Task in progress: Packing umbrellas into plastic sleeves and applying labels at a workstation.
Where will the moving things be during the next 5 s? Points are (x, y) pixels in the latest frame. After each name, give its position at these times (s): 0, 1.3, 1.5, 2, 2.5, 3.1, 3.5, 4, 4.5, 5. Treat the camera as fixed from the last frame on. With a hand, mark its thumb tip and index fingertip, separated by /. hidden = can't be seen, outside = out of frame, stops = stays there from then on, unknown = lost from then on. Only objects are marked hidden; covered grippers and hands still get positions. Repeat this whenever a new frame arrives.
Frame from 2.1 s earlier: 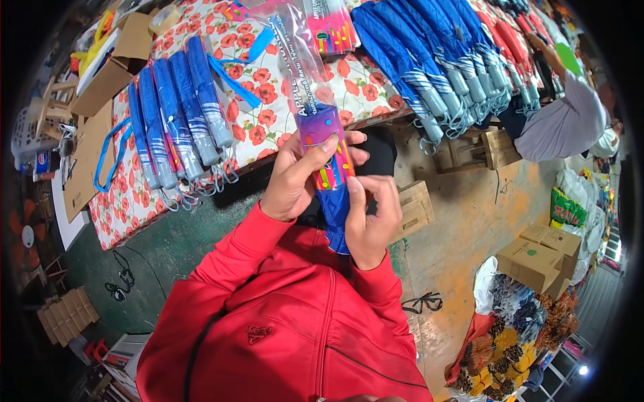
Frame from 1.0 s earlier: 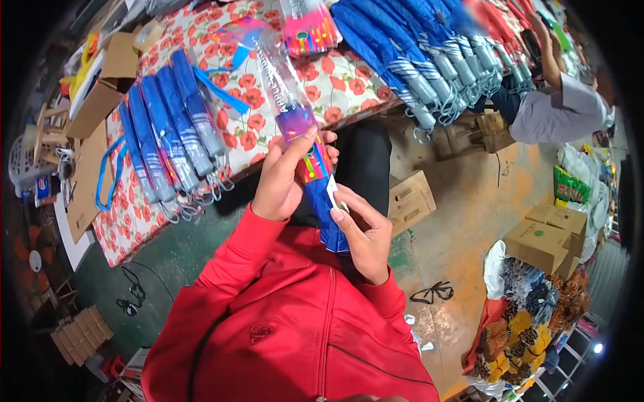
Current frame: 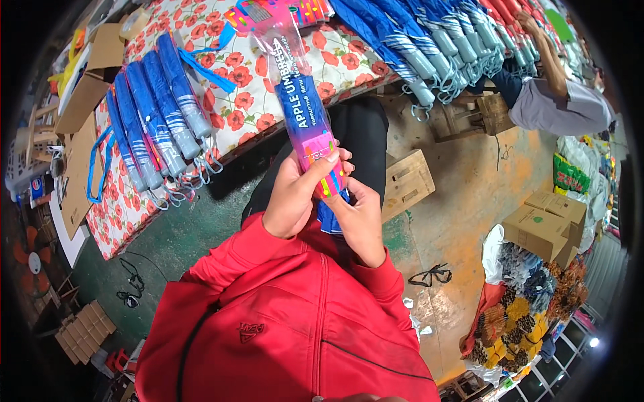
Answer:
blue folded umbrella: (318, 161) (259, 129) (253, 117) (123, 115) (122, 124) (124, 140) stops
clear and pink plastic sleeve: (300, 100) (250, 117) (246, 107) (121, 109) (119, 118) (122, 136) stops
blue folded umbrella: (387, 50) (387, 50) (387, 50) (387, 50) (387, 50) (387, 50) (387, 50) (387, 50) (348, 62) (365, 107)
clear and pink plastic sleeve: (310, 8) (310, 8) (310, 8) (310, 8) (310, 8) outside outside outside (194, 35) (92, 86)
left hand: (330, 153)/(336, 138) (283, 145)/(286, 130) (276, 163)/(275, 142) (134, 155)/(108, 145) (129, 144)/(117, 137) (282, 12)/(283, 22) (264, 10)/(264, 14) (261, 53)/(264, 55) (227, 92)/(237, 86) (175, 71)/(193, 64)
right hand: (322, 195)/(325, 184) (309, 223)/(308, 204) (283, 229)/(285, 209) (277, 233)/(283, 209) (283, 219)/(288, 200) (301, 211)/(303, 189) (321, 183)/(323, 165) (405, 99)/(421, 80) (355, 124)/(363, 113) (370, 210)/(378, 199)

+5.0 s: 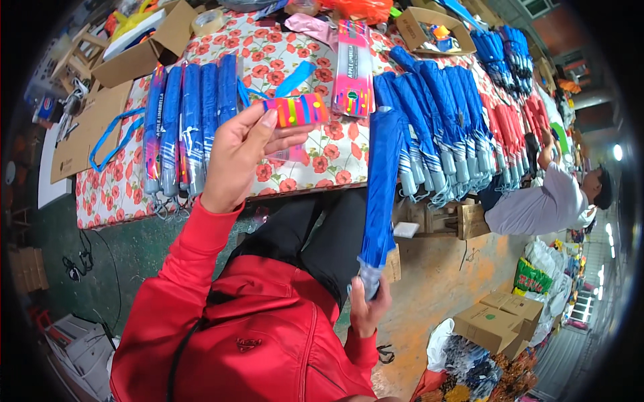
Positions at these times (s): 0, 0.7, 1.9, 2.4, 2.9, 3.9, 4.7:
blue folded umbrella: (379, 201) (335, 220) (320, 227) (322, 225) (314, 231) (314, 223) (316, 211)
clear and pink plastic sleeve: (292, 121) (298, 125) (258, 136) (266, 143) (267, 137) (286, 134) (296, 123)
left hand: (278, 117)/(290, 119) (268, 108)/(286, 114) (257, 118)/(265, 125) (268, 148)/(264, 149) (266, 156)/(273, 123) (280, 143)/(291, 129) (271, 166)/(292, 133)
right hand: (357, 280)/(365, 273) (351, 306)/(368, 296) (345, 309)/(362, 299) (344, 306)/(361, 297) (328, 310)/(339, 297) (324, 299)/(325, 289) (330, 298)/(317, 286)

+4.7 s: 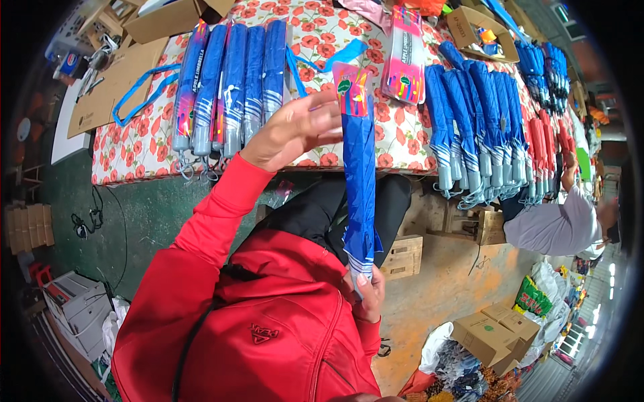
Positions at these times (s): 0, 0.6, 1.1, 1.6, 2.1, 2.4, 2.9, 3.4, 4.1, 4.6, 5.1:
blue folded umbrella: (359, 186) (357, 181) (356, 156) (334, 186) (338, 190) (346, 192) (354, 199) (359, 206) (347, 205) (345, 203) (351, 196)
clear and pink plastic sleeve: (353, 92) (360, 98) (352, 113) (322, 96) (336, 110) (345, 116) (355, 122) (364, 132) (352, 137) (344, 127) (357, 146)
left hand: (329, 129)/(349, 101) (353, 143)/(372, 127) (358, 194)/(369, 184) (336, 137)/(355, 121) (348, 141)/(352, 132) (358, 152)/(359, 142) (365, 163)/(369, 159) (373, 167)/(377, 168) (366, 189)/(370, 180) (355, 166)/(363, 158) (367, 205)/(372, 191)
right hand: (361, 278)/(348, 265) (360, 267)/(345, 259) (365, 244)/(365, 233) (361, 263)/(334, 273) (337, 250)/(349, 226) (329, 238)/(339, 221) (350, 246)/(376, 230) (352, 231)/(367, 217) (348, 230)/(349, 221) (344, 228)/(359, 214) (349, 226)/(356, 221)

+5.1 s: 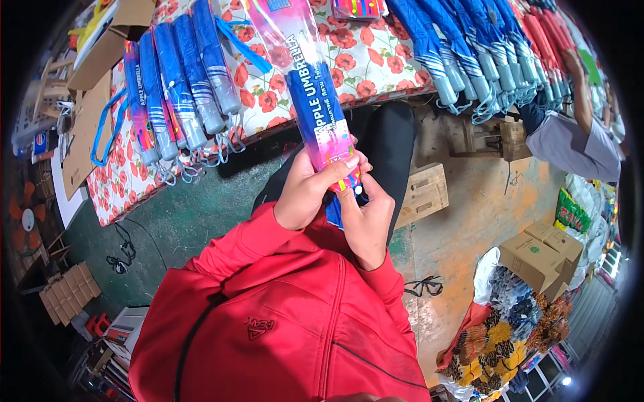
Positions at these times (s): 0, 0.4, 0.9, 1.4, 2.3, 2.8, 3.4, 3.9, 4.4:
blue folded umbrella: (328, 151) (301, 121) (293, 121) (301, 128) (302, 131) (199, 53) (222, 66) (216, 43) (216, 43)
clear and pink plastic sleeve: (312, 90) (274, 79) (265, 80) (276, 92) (297, 117) (197, 42) (222, 59) (215, 39) (215, 39)
clear and pink plastic sleeve: (357, 8) (357, 8) (357, 8) (357, 8) (357, 8) (357, 8) (357, 8) (357, 8) outside
left hand: (347, 157)/(353, 136) (317, 133)/(321, 109) (305, 106)/(310, 87) (305, 103)/(312, 88) (332, 144)/(336, 132) (228, 111)/(205, 89) (233, 99)/(213, 80) (317, 40)/(311, 29) outside/(343, 2)
right hand: (337, 186)/(347, 176) (333, 207)/(343, 202) (339, 209)/(350, 205) (343, 214)/(357, 203) (342, 245)/(339, 219) (313, 217)/(316, 196) (318, 226)/(324, 209) (324, 202)/(330, 182) (343, 196)/(348, 179)

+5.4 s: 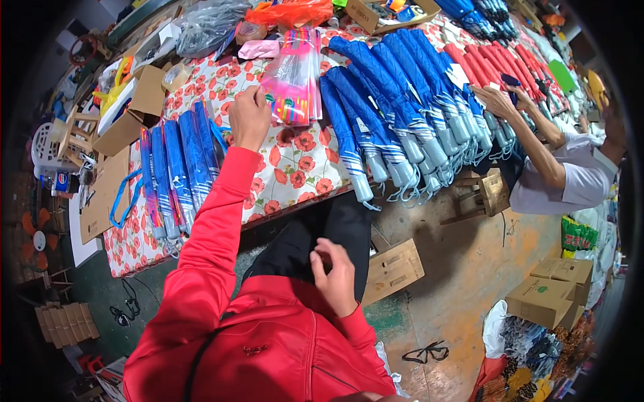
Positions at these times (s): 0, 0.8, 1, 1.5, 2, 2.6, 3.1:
blue folded umbrella: (344, 141) (324, 153) (316, 183) (317, 234) (252, 254) (244, 258) (250, 255)
clear and pink plastic sleeve: (289, 78) (273, 139) (260, 158) (183, 162) (161, 186) (168, 189) (175, 186)
left hand: (264, 90)/(260, 92) (264, 183)/(267, 178) (252, 190)/(259, 182) (185, 159)/(196, 147) (167, 174)/(174, 167) (172, 176)/(181, 172) (169, 176)/(183, 171)
right hand: (313, 259)/(318, 244) (334, 217)/(344, 200) (316, 249)/(320, 236) (325, 311)/(336, 298) (321, 317)/(332, 305) (317, 321)/(326, 308) (326, 316)/(333, 299)

